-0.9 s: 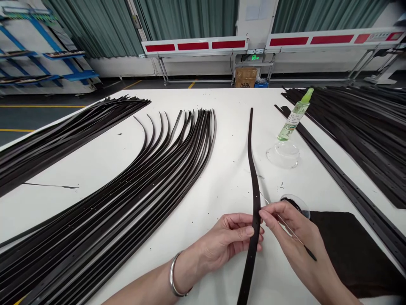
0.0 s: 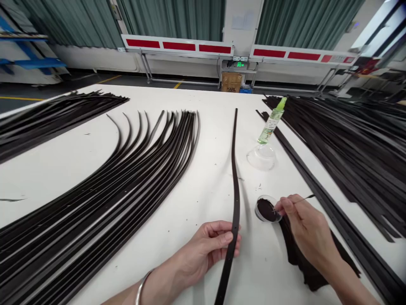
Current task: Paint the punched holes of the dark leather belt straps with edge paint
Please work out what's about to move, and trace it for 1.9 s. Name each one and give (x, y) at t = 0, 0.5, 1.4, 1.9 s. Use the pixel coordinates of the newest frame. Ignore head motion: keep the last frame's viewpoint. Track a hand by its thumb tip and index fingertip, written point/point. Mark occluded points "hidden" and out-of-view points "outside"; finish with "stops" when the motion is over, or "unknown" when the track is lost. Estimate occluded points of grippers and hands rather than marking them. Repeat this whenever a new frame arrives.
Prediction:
thin metal paint applicator: (294, 203) (285, 203) (293, 202) (301, 203)
right hand: (284, 201)/(278, 210) (276, 203)/(271, 211) (283, 201)/(278, 213) (287, 201)/(280, 211)

